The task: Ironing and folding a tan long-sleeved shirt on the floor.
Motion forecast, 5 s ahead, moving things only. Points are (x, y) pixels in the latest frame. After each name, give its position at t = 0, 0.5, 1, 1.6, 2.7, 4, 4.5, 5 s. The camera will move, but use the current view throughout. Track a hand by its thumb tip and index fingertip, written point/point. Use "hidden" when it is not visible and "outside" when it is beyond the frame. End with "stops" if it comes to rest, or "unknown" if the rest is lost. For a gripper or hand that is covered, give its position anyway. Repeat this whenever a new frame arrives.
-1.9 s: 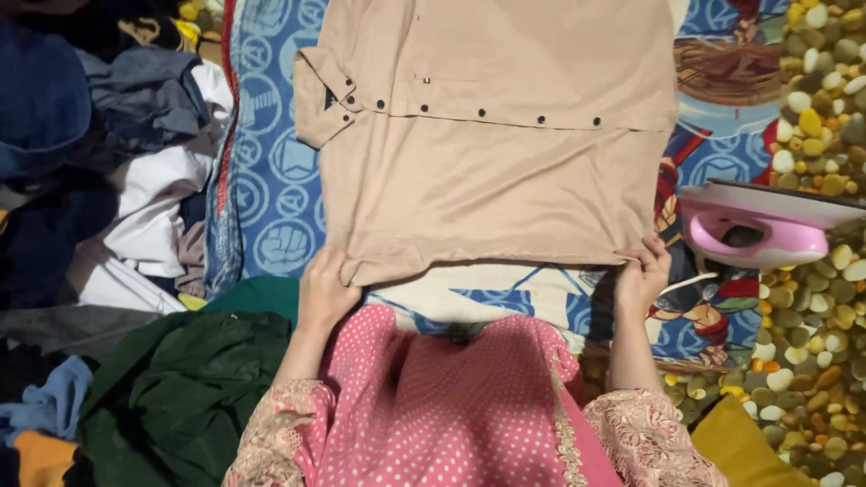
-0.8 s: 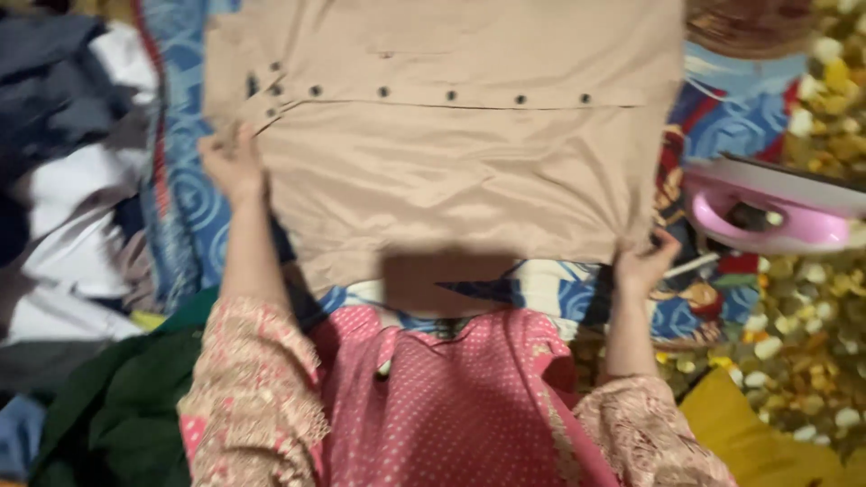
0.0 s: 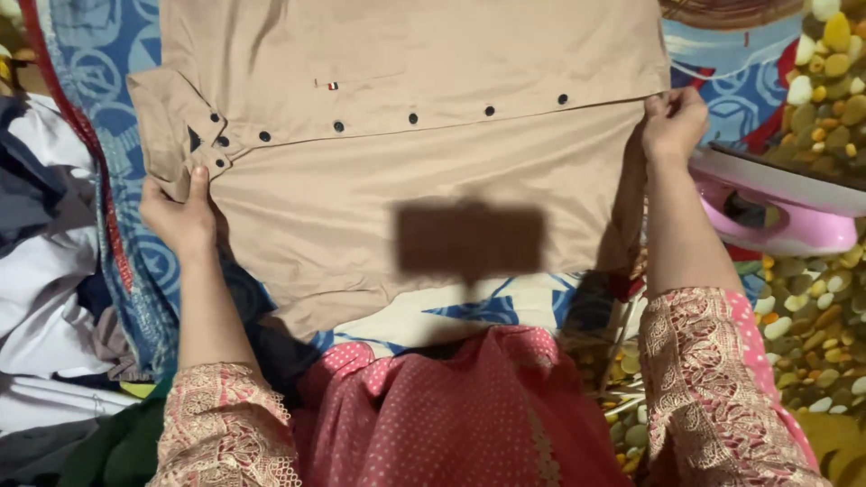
tan button-up shirt: (417, 135) (425, 149) (420, 148) (410, 155) (402, 159) (412, 154) stops
left hand: (204, 171)/(177, 180) (219, 125)/(188, 139) (197, 171)/(159, 178) (252, 266)/(252, 271) (266, 292)/(265, 294) stops
right hand: (651, 101)/(660, 103) (657, 97)/(670, 89) (648, 133)/(676, 100) (342, 330)/(326, 315) (602, 251)/(609, 247) (594, 288)/(606, 280) (620, 281)/(623, 260) (618, 279)/(632, 265)

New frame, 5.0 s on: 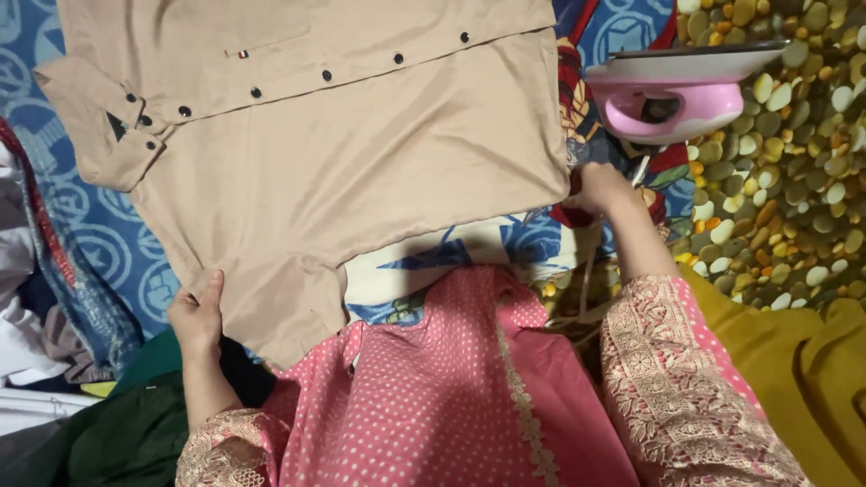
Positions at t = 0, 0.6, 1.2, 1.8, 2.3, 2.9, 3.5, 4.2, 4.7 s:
tan button-up shirt: (333, 103) (334, 89) (323, 93) (317, 86) (314, 82) (313, 105) (325, 127) (307, 121) (317, 121)
left hand: (217, 273)/(214, 279) (168, 263)/(149, 274) (251, 182)/(250, 181) (242, 176)/(242, 177) (244, 177)/(244, 176) (351, 273)/(345, 243) (391, 258)/(401, 245) (430, 282)/(412, 264) (405, 258)/(402, 241)
right hand: (561, 197)/(573, 182) (559, 49)/(577, 45) (593, 8)/(595, 10) (550, 75)/(561, 56) (562, 63)/(568, 60) (530, 171)/(541, 141) (515, 233)/(509, 220) (512, 184)/(528, 162) (534, 193)/(542, 188)

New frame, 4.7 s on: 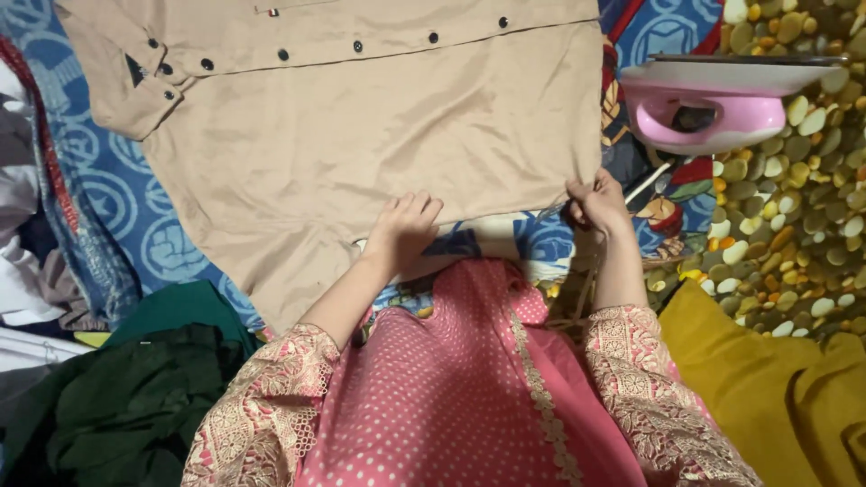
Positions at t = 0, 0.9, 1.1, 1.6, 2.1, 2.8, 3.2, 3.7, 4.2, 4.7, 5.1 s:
tan button-up shirt: (361, 84) (373, 69) (373, 69) (373, 69) (373, 69) (373, 69) (373, 69) (373, 69) (373, 69) (385, 80) (386, 70)
left hand: (432, 228)/(432, 210) (405, 230)/(401, 230) (376, 210)/(377, 207) (308, 182)/(294, 169) (294, 101)/(259, 74) (262, 106)/(224, 66) (247, 102)/(200, 66) (375, 189)/(347, 138) (172, 189)/(144, 181) (148, 131)/(130, 147) (206, 196)/(187, 204)
right hand: (564, 182)/(572, 178) (589, 171)/(620, 152) (476, 175)/(489, 137) (544, 107)/(587, 75) (444, 119)/(447, 87) (581, 52)/(622, 19) (503, 81)/(531, 34) (549, 97)/(593, 57) (569, 141)/(616, 114) (343, 302)/(314, 279) (358, 314)/(313, 294)

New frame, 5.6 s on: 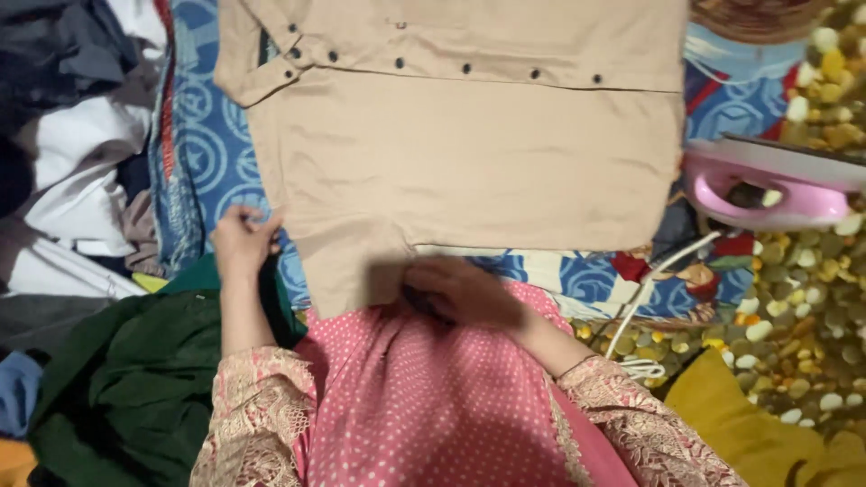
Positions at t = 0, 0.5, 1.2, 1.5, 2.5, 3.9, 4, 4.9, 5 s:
tan button-up shirt: (463, 97) (454, 121) (454, 121) (458, 130) (451, 137) (441, 141) (440, 142) (449, 138) (450, 138)
pink and white iron: (771, 185) (771, 185) (572, 197) (509, 216) (488, 190) (493, 136) (493, 135) (540, 175) (549, 149)
left hand: (282, 217)/(260, 214) (509, 238)/(509, 220) (415, 255)/(418, 243) (416, 251)/(414, 243) stops
right hand: (431, 300)/(410, 271) (666, 235)/(704, 242) (537, 227)/(554, 193) (478, 255)/(489, 224) (447, 204)/(482, 181) (463, 134)/(502, 110) (461, 133)/(503, 109) (494, 181)/(537, 157) (513, 144)/(555, 122)

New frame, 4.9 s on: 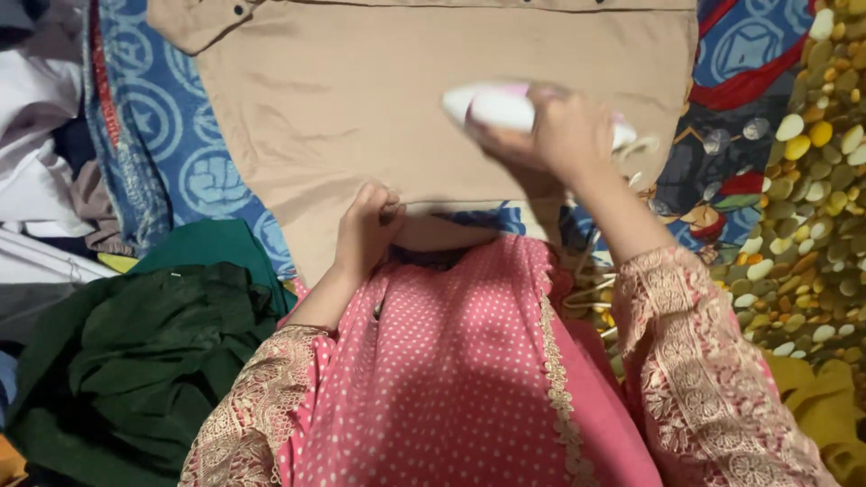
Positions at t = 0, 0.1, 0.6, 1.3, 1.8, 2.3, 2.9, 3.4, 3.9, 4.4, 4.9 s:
pink and white iron: (534, 122) (544, 91) (558, 163) (615, 138) (644, 145) (651, 163) (651, 150) (639, 129) (630, 105) (674, 97) (689, 107)
right hand: (483, 129)/(530, 101) (504, 86)/(551, 59) (508, 193)/(543, 155) (567, 154)/(607, 120) (598, 150)/(644, 120) (605, 176)/(647, 145) (614, 149)/(660, 122) (598, 129)/(647, 96) (597, 88)/(654, 75) (670, 41)/(720, 66) (692, 54)/(739, 59)

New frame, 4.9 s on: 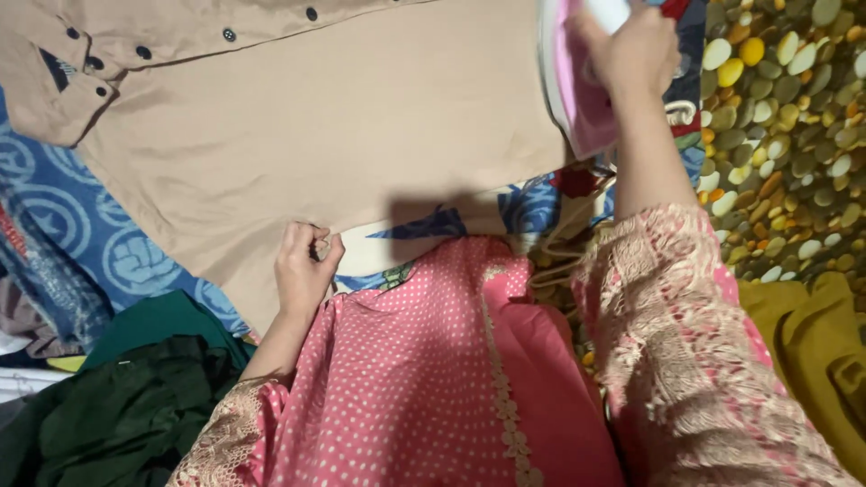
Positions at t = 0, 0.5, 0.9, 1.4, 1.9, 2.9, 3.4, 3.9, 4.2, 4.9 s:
tan button-up shirt: (314, 92) (325, 97) (321, 98) (321, 96) (320, 98) (318, 97) (337, 82) (314, 83) (311, 82) (304, 84)
pink and white iron: (589, 65) (581, 83) (570, 131) (576, 141) (576, 152) (539, 178) (315, 183) (232, 189) (208, 188) (171, 187)
left hand: (336, 238)/(324, 236) (338, 241)/(325, 240) (337, 242)/(324, 240) (337, 242)/(325, 240) (336, 241)/(323, 239) (303, 247)/(294, 245) (182, 245)/(194, 251) (177, 259)/(200, 251) (174, 256)/(203, 262) (174, 260)/(200, 264)
right hand: (574, 13)/(623, 5) (551, 47)/(607, 48) (537, 174)/(554, 127) (546, 188)/(561, 139) (543, 196)/(567, 155) (517, 223)/(528, 183) (291, 226)/(312, 174) (215, 258)/(221, 193) (175, 251)/(205, 187) (123, 220)/(158, 168)

